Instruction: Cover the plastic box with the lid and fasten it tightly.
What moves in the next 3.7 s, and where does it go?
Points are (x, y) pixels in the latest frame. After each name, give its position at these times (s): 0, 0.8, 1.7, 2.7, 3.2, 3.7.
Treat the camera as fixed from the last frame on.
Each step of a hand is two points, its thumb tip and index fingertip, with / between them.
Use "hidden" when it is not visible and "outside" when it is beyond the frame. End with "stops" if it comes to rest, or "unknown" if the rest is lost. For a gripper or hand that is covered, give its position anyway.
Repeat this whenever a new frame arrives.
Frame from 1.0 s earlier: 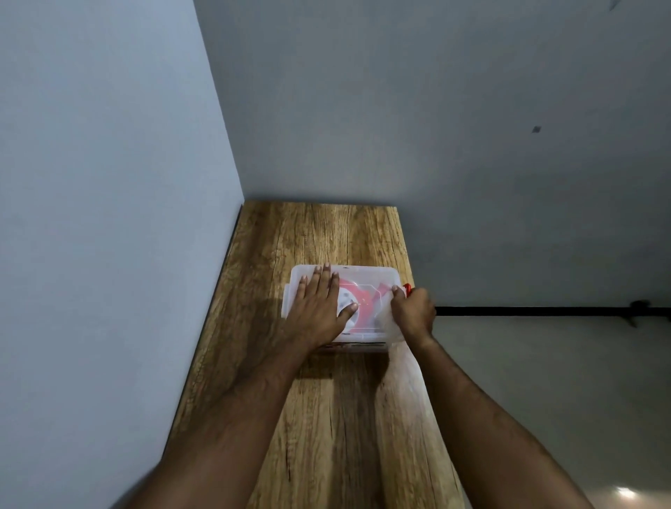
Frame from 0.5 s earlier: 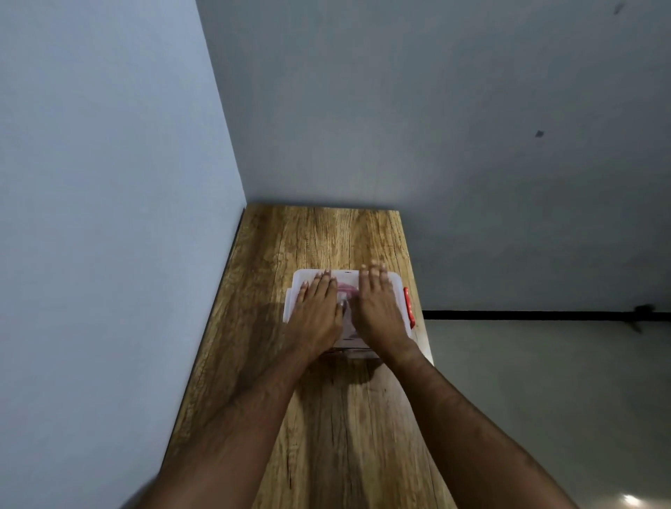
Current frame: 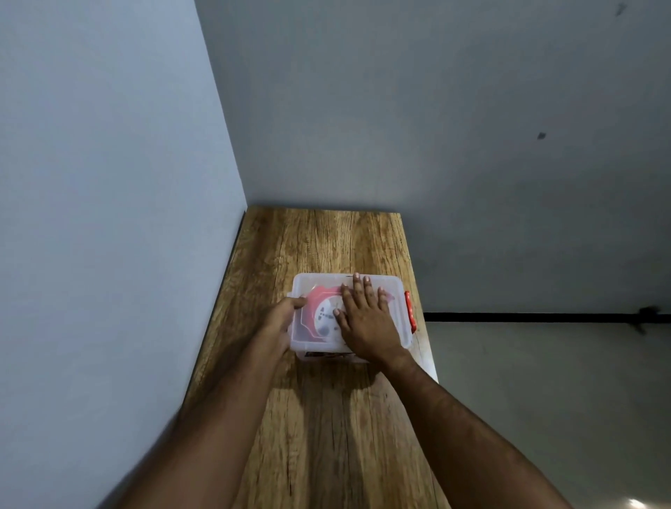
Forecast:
clear plastic box with lid and red latches: (349, 315) (347, 314) (347, 313) (329, 221) (330, 214) (329, 209)
left hand: (311, 301)/(309, 309) (337, 305)/(322, 268) (317, 300)/(305, 301) (306, 209)/(297, 212) (308, 200)/(290, 199) (325, 217)/(314, 195)
right hand: (339, 310)/(347, 282) (338, 307)/(346, 281) (377, 297)/(382, 300) (354, 206)/(355, 213) (354, 198)/(370, 201) (332, 217)/(342, 201)

